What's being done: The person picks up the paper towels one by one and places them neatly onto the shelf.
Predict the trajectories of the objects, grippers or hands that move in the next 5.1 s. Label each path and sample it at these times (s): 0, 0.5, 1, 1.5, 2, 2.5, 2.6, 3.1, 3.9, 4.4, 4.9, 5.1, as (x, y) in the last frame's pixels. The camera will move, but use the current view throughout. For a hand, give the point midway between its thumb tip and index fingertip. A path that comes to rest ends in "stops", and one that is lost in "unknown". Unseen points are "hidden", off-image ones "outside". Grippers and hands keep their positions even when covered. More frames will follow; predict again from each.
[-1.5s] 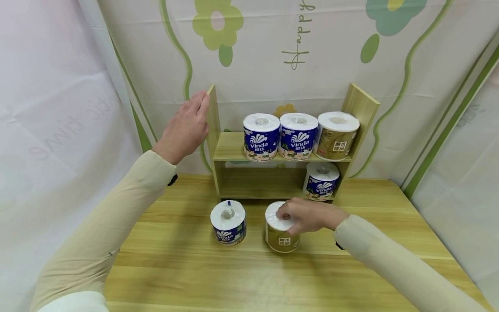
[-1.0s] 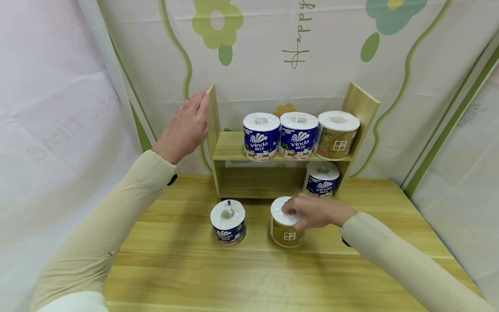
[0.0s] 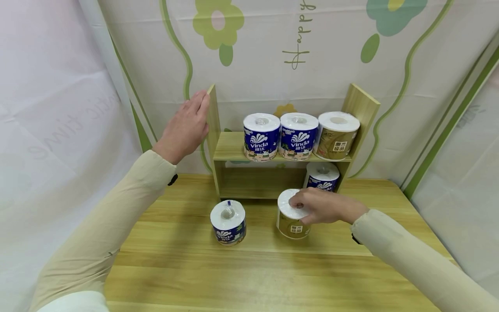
gold-wrapped paper roll: (294, 214) (294, 207) (292, 199) (290, 191) (289, 184) stops
right hand: (304, 218) (304, 213) (301, 207) (298, 199) (293, 191) (293, 189) (293, 189) (293, 189) (293, 187) stops

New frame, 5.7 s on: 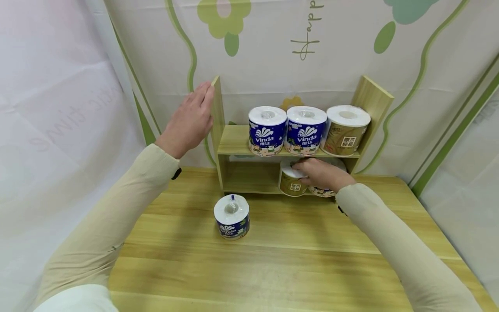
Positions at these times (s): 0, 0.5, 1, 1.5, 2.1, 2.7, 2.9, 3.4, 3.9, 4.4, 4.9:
right hand: (298, 180) (300, 181) (299, 180) (299, 178) (298, 177) (291, 178) (288, 180) (278, 186) (267, 191) (255, 197) (242, 207)

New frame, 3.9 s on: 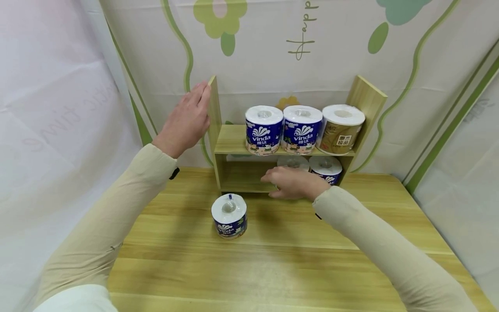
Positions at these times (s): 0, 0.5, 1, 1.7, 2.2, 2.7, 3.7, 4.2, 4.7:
right hand: (265, 190) (252, 196) (239, 206) (230, 220) (231, 224) (230, 225) (230, 224) (232, 224) (236, 226)

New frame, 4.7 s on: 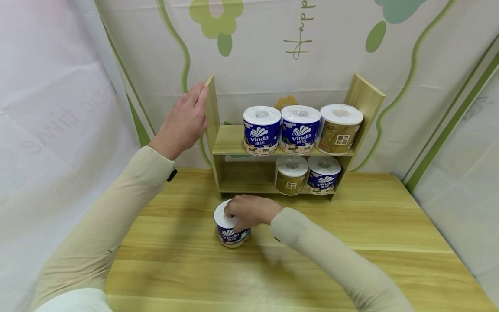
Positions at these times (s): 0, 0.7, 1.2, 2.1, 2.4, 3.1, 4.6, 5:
blue Vinda paper roll: (232, 224) (241, 231) (247, 229) (252, 210) (253, 203) (254, 189) (259, 180) (258, 178)
right hand: (235, 227) (244, 232) (251, 232) (257, 215) (260, 209) (260, 195) (262, 185) (261, 184)

